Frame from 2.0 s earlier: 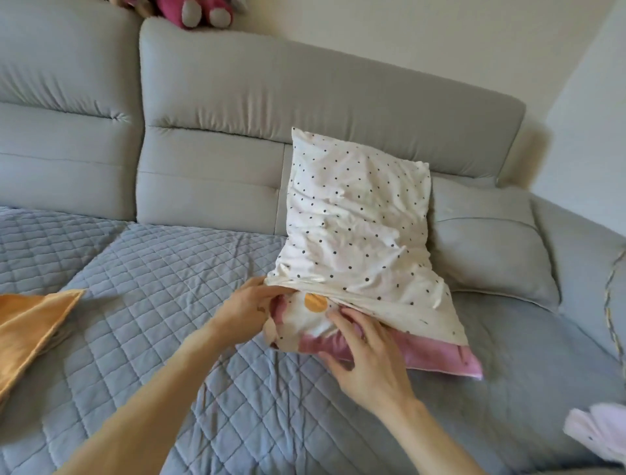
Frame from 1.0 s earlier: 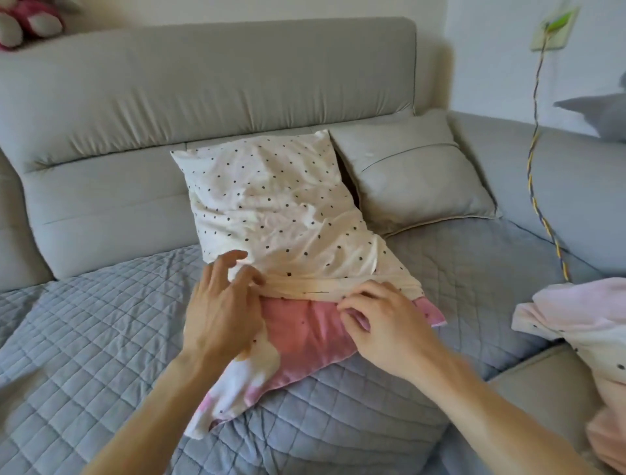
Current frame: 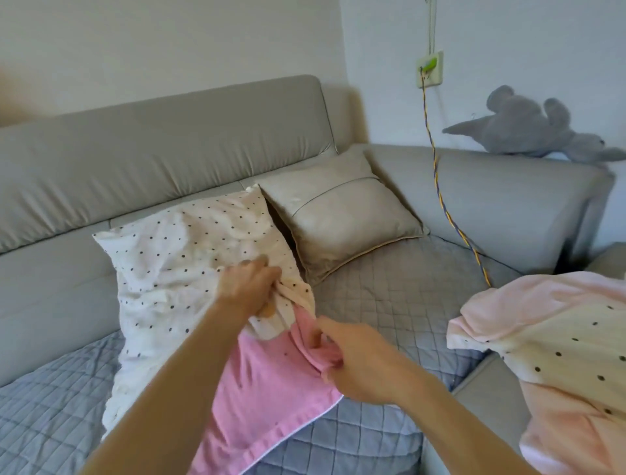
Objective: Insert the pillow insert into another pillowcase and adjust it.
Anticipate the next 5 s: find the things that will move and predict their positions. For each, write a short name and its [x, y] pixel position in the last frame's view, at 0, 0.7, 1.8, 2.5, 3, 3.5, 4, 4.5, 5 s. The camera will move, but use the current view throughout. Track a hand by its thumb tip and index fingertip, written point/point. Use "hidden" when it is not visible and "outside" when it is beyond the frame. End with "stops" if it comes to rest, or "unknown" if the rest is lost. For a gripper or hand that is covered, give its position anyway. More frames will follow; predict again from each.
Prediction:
pink floral pillow: [264, 372] [191, 395] [233, 417] [260, 388] [255, 383] [228, 420] [239, 408] [223, 443] [263, 423]
cream polka-dot pillowcase: [186, 274] [168, 289] [138, 324] [175, 300] [161, 305] [129, 336] [158, 317] [143, 324] [150, 324]
left hand: [274, 278]/[276, 279] [140, 399]/[147, 363] [194, 391]/[211, 332] [289, 287]/[305, 288] [210, 341]/[225, 314] [130, 431]/[147, 389] outside/[153, 392] [108, 412]/[125, 375] [293, 309]/[306, 300]
right hand: [335, 364]/[314, 346] [171, 457]/[205, 396] [253, 356]/[261, 346] [300, 345]/[301, 334] [327, 329]/[339, 317] [131, 472]/[175, 387] [201, 417]/[167, 403] outside [288, 338]/[300, 307]

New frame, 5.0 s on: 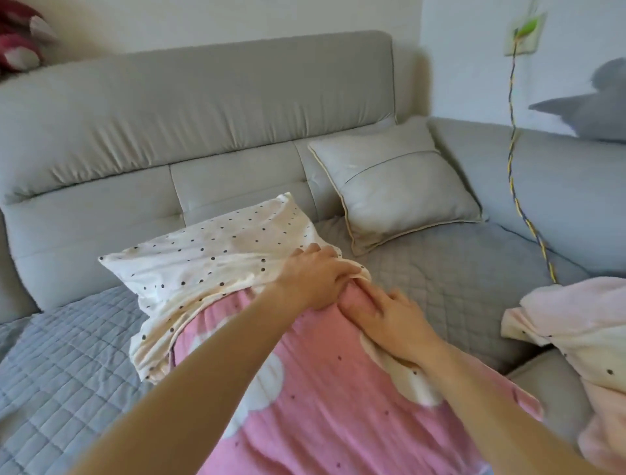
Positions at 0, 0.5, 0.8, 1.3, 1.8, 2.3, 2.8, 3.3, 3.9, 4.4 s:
pink floral pillow: [313, 372] [363, 318] [361, 324] [309, 354] [249, 384] [280, 404] [275, 406] [344, 342] [318, 377] [259, 381]
cream polka-dot pillowcase: [215, 264] [217, 248] [235, 205] [174, 272] [168, 289] [197, 264] [151, 290] [178, 273] [178, 220] [43, 382]
left hand: [350, 272]/[362, 266] [338, 247]/[349, 247] [273, 215]/[273, 209] [202, 325]/[205, 289] [175, 385]/[191, 329] [141, 412]/[145, 334] [223, 294]/[240, 256] [309, 261]/[319, 264] [216, 219]/[224, 217] [27, 257]/[41, 253]
right hand: [346, 299]/[355, 272] [344, 295]/[344, 268] [366, 304]/[358, 286] [350, 289]/[352, 271] [231, 396]/[210, 329] [273, 447]/[242, 422] [271, 289]/[305, 257] [293, 304]/[297, 269] [279, 326]/[269, 307] [310, 307]/[312, 283]

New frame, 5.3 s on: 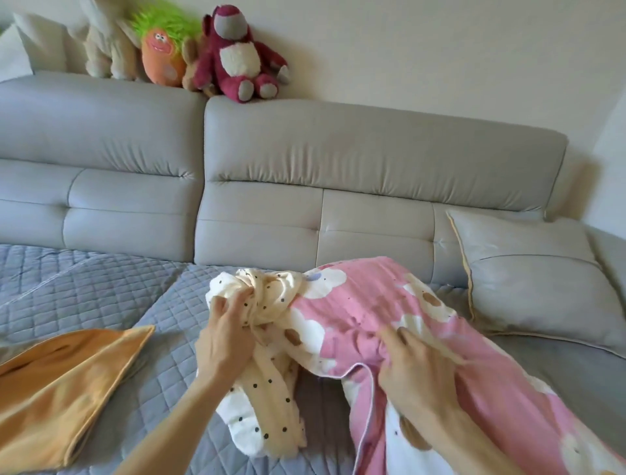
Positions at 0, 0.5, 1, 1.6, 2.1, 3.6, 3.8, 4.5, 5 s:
pink floral pillow: [435, 377] [434, 364] [376, 361] [376, 361] [376, 361] [376, 361] [376, 361] [523, 432] [508, 346]
cream polka-dot pillowcase: [256, 357] [235, 378] [240, 384] [240, 388] [199, 375] outside [156, 347] stops
left hand: [235, 328]/[249, 291] [247, 355]/[276, 322] [261, 373]/[273, 349] [185, 290]/[204, 286] [184, 280]/[187, 254] [96, 371]/[92, 342] [221, 359]/[224, 338] [434, 384]/[405, 358] [403, 291]/[400, 280]
right hand: [397, 373]/[385, 347] [366, 330]/[384, 313] [267, 295]/[253, 286] [315, 340]/[288, 330] [192, 293]/[181, 266] [185, 405]/[189, 373] [279, 374]/[273, 355] [516, 401]/[536, 386] [509, 322]/[525, 320]

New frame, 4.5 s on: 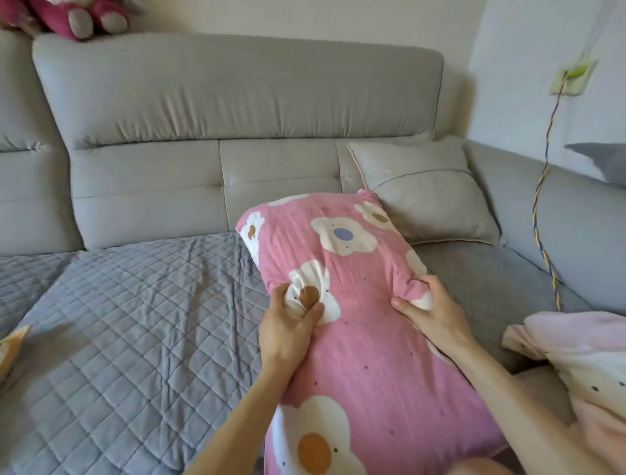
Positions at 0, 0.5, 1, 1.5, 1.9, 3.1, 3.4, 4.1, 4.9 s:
pink floral pillow: [360, 318] [342, 254] [462, 222] [475, 248] [462, 240] [461, 232] stops
polka-dot pillowcase with pink back: [577, 367] [577, 367] [577, 367] [577, 367] [577, 367] [609, 284] [318, 259] [242, 300] [235, 312]
left hand: [324, 303]/[299, 288] [282, 226]/[277, 215] [412, 192]/[396, 172] [444, 290]/[400, 246] [431, 267]/[405, 237] [458, 283]/[448, 279] [277, 241]/[263, 232] [235, 329]/[225, 310] [242, 346]/[231, 294]
right hand: [393, 298]/[410, 281] [380, 233]/[391, 228] [506, 208]/[523, 200] [497, 305]/[540, 285] [498, 296]/[506, 276] [611, 270]/[624, 247] [345, 263]/[343, 222] [323, 311]/[335, 304] [337, 304]/[335, 241]

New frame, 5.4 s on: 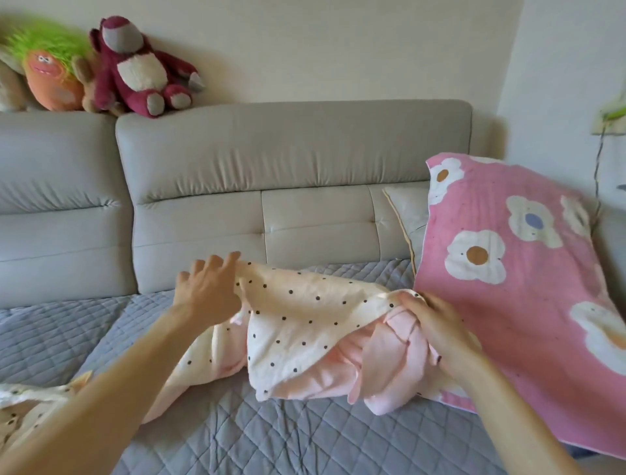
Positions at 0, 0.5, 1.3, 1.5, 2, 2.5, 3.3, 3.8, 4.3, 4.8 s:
polka-dot pillowcase with pink back: [308, 338] [295, 353] [277, 314] [274, 348] [291, 424] [267, 355] [298, 327] [299, 316] [301, 324] [302, 321]
left hand: [232, 290]/[239, 254] [301, 381]/[309, 346] [190, 270]/[202, 266] [171, 359]/[189, 346] [179, 386]/[160, 414] [218, 312]/[219, 304] [240, 300]/[237, 290] [213, 272]/[215, 273] [215, 295]/[215, 290] [216, 292]/[213, 285]
right hand: [400, 294]/[390, 298] [407, 305]/[414, 329] [435, 256]/[417, 250] [455, 321]/[421, 313] [355, 370]/[373, 380] [260, 303]/[280, 287] [334, 284]/[331, 290] [326, 258]/[327, 263] [331, 281]/[329, 279] [336, 238]/[345, 247]

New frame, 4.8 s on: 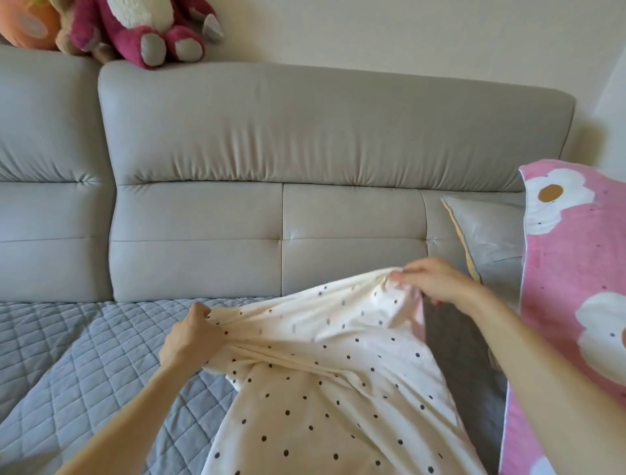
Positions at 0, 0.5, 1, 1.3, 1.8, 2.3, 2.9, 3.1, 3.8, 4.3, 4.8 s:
polka-dot pillowcase with pink back: [328, 387] [324, 363] [327, 362] [341, 321] [342, 356] outside [348, 364] [343, 376] [340, 452] [340, 390] [338, 309]
left hand: [209, 326]/[207, 313] [220, 295]/[211, 309] [249, 268]/[241, 271] [248, 204]/[243, 202] [288, 303]/[279, 278] outside/[251, 449] [236, 369]/[215, 311] [230, 391]/[201, 362] outside/[207, 447] [278, 360]/[288, 322] [274, 224]/[277, 206]
right hand: [390, 272]/[403, 288] [375, 294]/[394, 310] [398, 275]/[392, 272] [421, 230]/[420, 218] [391, 314]/[396, 305] outside [478, 338]/[478, 327] [460, 375]/[481, 360] outside [393, 357]/[394, 316] [396, 224]/[398, 210]

